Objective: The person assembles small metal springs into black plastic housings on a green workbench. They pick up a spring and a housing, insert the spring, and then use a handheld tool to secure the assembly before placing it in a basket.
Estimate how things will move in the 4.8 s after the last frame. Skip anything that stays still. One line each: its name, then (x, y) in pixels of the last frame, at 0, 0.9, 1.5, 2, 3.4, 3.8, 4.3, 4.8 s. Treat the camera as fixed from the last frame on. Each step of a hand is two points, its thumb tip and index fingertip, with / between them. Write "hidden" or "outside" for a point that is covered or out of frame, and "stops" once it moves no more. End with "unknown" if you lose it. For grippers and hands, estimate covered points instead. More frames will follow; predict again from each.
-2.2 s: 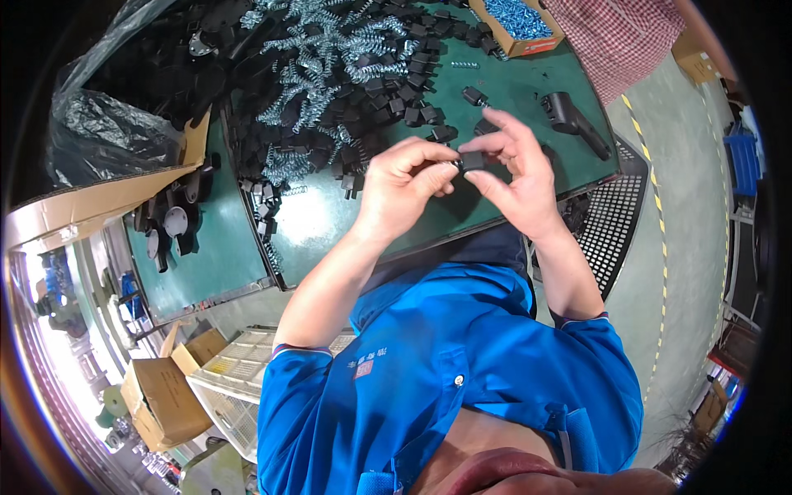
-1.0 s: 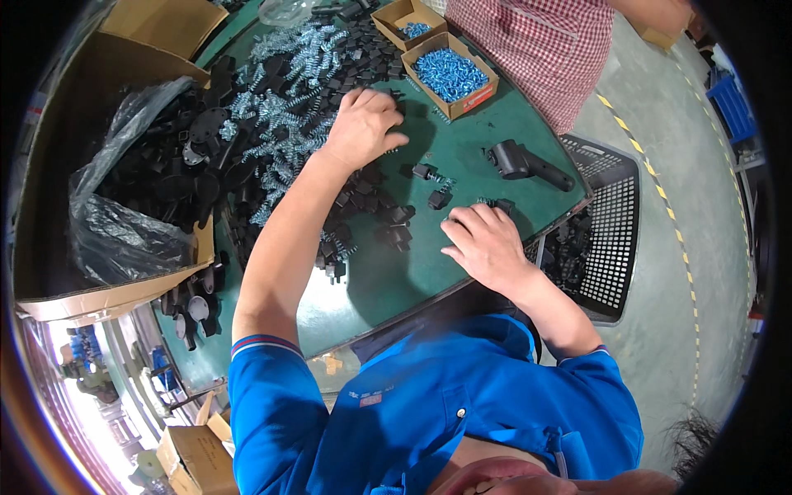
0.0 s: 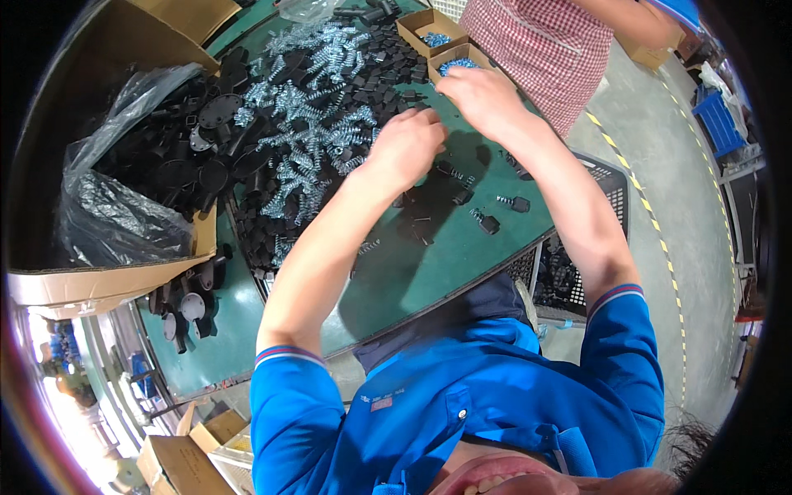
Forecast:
black plastic housing: hidden (451, 173) (431, 219) hidden (457, 147) stops
small metal spring: hidden (410, 195) (418, 225) hidden (468, 141) stops
black plastic housing: hidden hidden hidden hidden (492, 202) (504, 191) (485, 195) (469, 201)
left hand: (435, 144)/(438, 138) (394, 206)/(396, 198) (408, 219)/(420, 219) (461, 225)/(475, 236) (359, 173)/(360, 167) (409, 148)/(410, 145) (447, 207)/(451, 195) (440, 212)/(443, 208)
right hand: (454, 92)/(451, 91) (454, 184)/(442, 155) (431, 234)/(425, 208) (464, 147)/(462, 135) (492, 213)/(487, 186) (506, 206)/(505, 179) (485, 207)/(485, 179) (469, 218)/(466, 193)

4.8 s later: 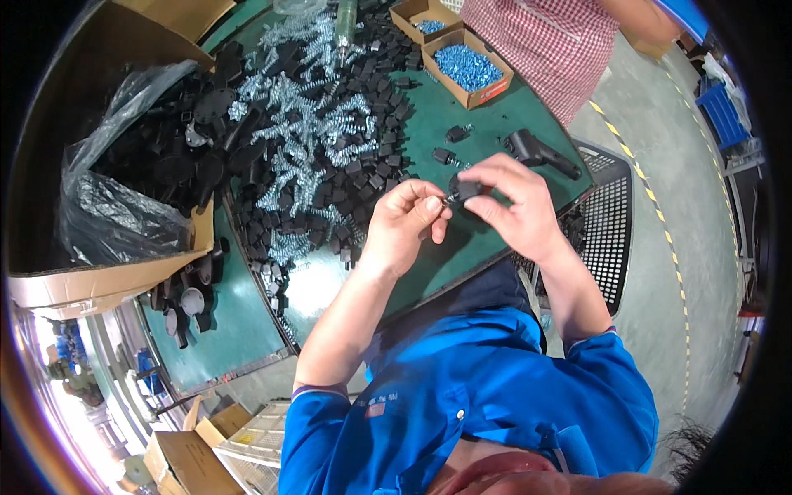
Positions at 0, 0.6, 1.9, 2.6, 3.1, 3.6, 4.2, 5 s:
black plastic housing: (468, 189) (464, 190) hidden (473, 150) stops
small metal spring: (450, 198) hidden hidden (488, 151) stops
black plastic housing: hidden hidden hidden hidden hidden (408, 241) (451, 209) (435, 227)
left hand: (437, 200)/(441, 196) (444, 183)/(458, 192) (375, 203)/(387, 197) (419, 269)/(426, 254) (432, 294)/(432, 281) (372, 244)/(369, 241) (406, 229)/(408, 212) (419, 226)/(422, 222)
right hand: (467, 207)/(464, 181) (489, 204)/(482, 160) (472, 158)/(475, 154) (505, 170)/(507, 156) (403, 191)/(411, 174) (412, 253)/(404, 232) (444, 223)/(442, 198) (444, 238)/(432, 212)

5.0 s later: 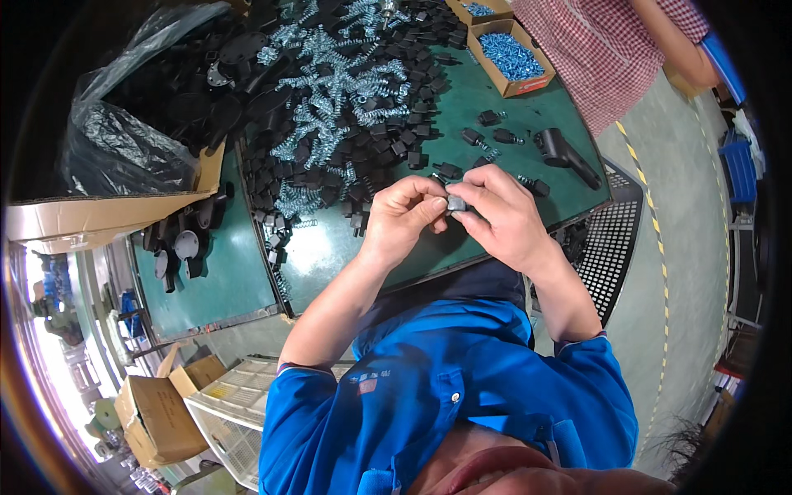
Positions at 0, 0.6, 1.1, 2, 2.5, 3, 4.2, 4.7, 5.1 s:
black plastic housing: (457, 202) (449, 211) (451, 175) (453, 121) stops
small metal spring: (444, 203) hidden hidden hidden (455, 109) stops
black plastic housing: hidden hidden hidden (453, 172) (470, 230) (477, 224) (447, 222) (457, 214) hidden
left hand: (439, 197)/(442, 195) (421, 182)/(442, 208) (462, 224)/(467, 234) (329, 159)/(324, 155) (312, 144)/(313, 139) (367, 182)/(375, 170) (380, 178)/(380, 169) (359, 149)/(362, 142) (413, 190)/(413, 167)
right hand: (462, 215)/(457, 186) (448, 220)/(452, 196) (457, 128)/(462, 114) (456, 181)/(446, 159) (470, 240)/(463, 217) (478, 234)/(473, 212) (447, 233)/(444, 211) (457, 222)/(455, 200) (451, 172)/(445, 185)

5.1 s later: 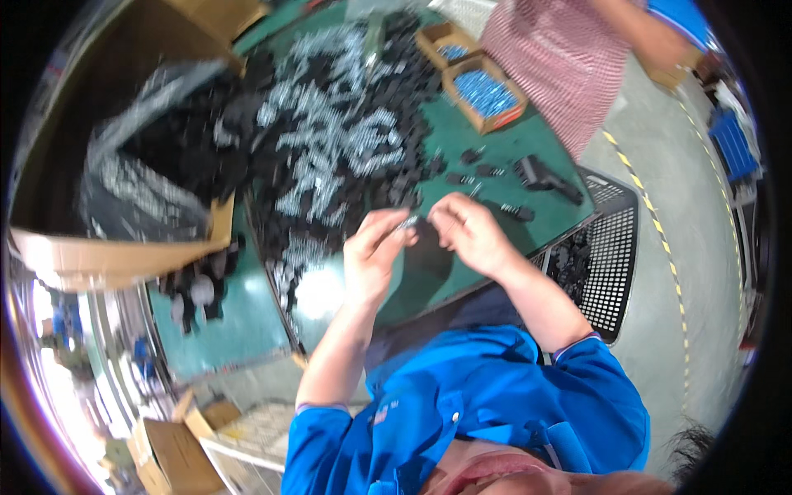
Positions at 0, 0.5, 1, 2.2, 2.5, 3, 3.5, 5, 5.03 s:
black plastic housing: hidden hidden hidden (456, 252) (465, 245) (449, 274) hidden hidden hidden
small metal spring: (410, 222) (400, 243) (351, 236) (441, 254) (433, 248) (436, 277) (446, 222) hidden hidden
small metal spring: hidden (407, 241) (375, 226) hidden hidden hidden hidden hidden hidden
black plastic housing: (418, 223) (418, 223) (418, 223) (418, 223) (418, 223) (418, 223) (418, 223) (430, 245) (433, 244)
left hand: (406, 232)/(404, 210) (396, 246)/(394, 236) (335, 232)/(355, 241) (429, 253)/(432, 250) (420, 250)/(424, 246) (431, 270)/(438, 281) (438, 281)/(432, 275) (412, 251)/(418, 254) (413, 249)/(420, 256)
right hand: (437, 212)/(435, 224) (406, 234)/(419, 247) (390, 236)/(395, 222) (463, 260)/(455, 228) (468, 251)/(467, 225) (450, 280)/(448, 260) (465, 235)/(459, 221) (433, 251)/(426, 233) (436, 252)/(429, 234)

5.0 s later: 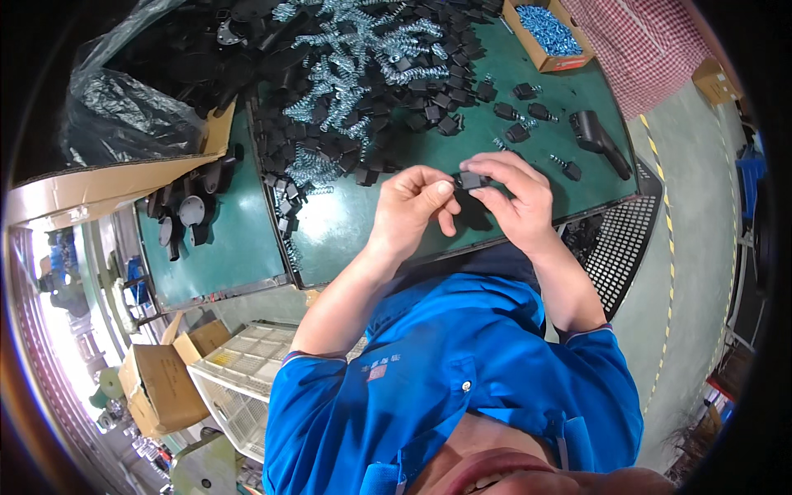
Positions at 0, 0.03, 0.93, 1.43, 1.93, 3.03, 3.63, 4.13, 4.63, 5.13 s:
black plastic housing: hidden hidden hidden (425, 96) (484, 159) (458, 160) (476, 198) (474, 197) hidden hidden
small metal spring: hidden hidden hidden hidden (375, 118) (400, 172) (458, 197) (458, 200) hidden hidden
small metal spring: hidden hidden hidden hidden hidden (431, 99) (431, 99) (431, 99) (423, 120) (414, 142)
left hand: (445, 184)/(450, 188) (448, 181)/(453, 191) (362, 170)/(352, 170) (346, 168)/(343, 159) (375, 132)/(365, 121) (389, 180)/(390, 168) (460, 202)/(461, 193) (450, 186)/(464, 209) (432, 103)/(421, 102) (409, 152)/(405, 143)
right hand: (472, 189)/(469, 166) (476, 190)/(472, 168) (455, 152)/(448, 122) (423, 102)/(413, 73) (471, 138)/(468, 152) (450, 172)/(430, 115) (465, 213)/(437, 142) (464, 209)/(462, 181) (477, 137)/(482, 130) (460, 127)/(460, 113)

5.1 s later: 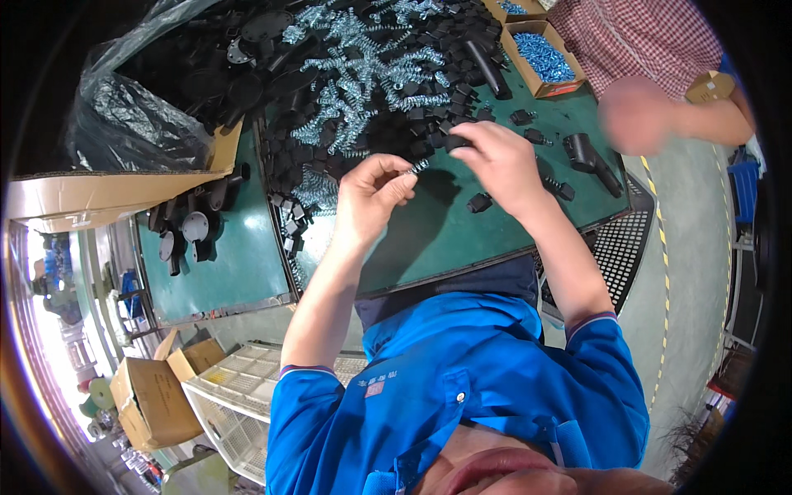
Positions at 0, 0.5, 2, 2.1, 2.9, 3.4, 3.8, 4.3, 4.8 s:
black plastic housing: (457, 141) (472, 182) hidden hidden hidden hidden hidden hidden hidden
small metal spring: (418, 167) (456, 191) hidden hidden hidden hidden hidden hidden hidden
black plastic housing: hidden hidden (451, 161) (455, 166) (472, 147) (468, 162) (456, 201) hidden hidden
small metal spring: hidden hidden (380, 137) (362, 129) (384, 190) (413, 173) (438, 203) hidden hidden
left hand: (413, 176)/(409, 168) (447, 197)/(448, 188) (374, 146)/(374, 135) (369, 136)/(367, 123) (400, 160)/(390, 136) (414, 182)/(412, 170) (439, 198)/(432, 190) (364, 172)/(371, 162) (374, 156)/(376, 145)
right hand: (461, 152)/(461, 139) (477, 190)/(474, 168) (444, 176)/(446, 151) (452, 179)/(451, 151) (454, 158)/(464, 137) (453, 177)/(462, 153) (452, 210)/(458, 188) (459, 161)/(458, 158) (447, 165)/(445, 154)

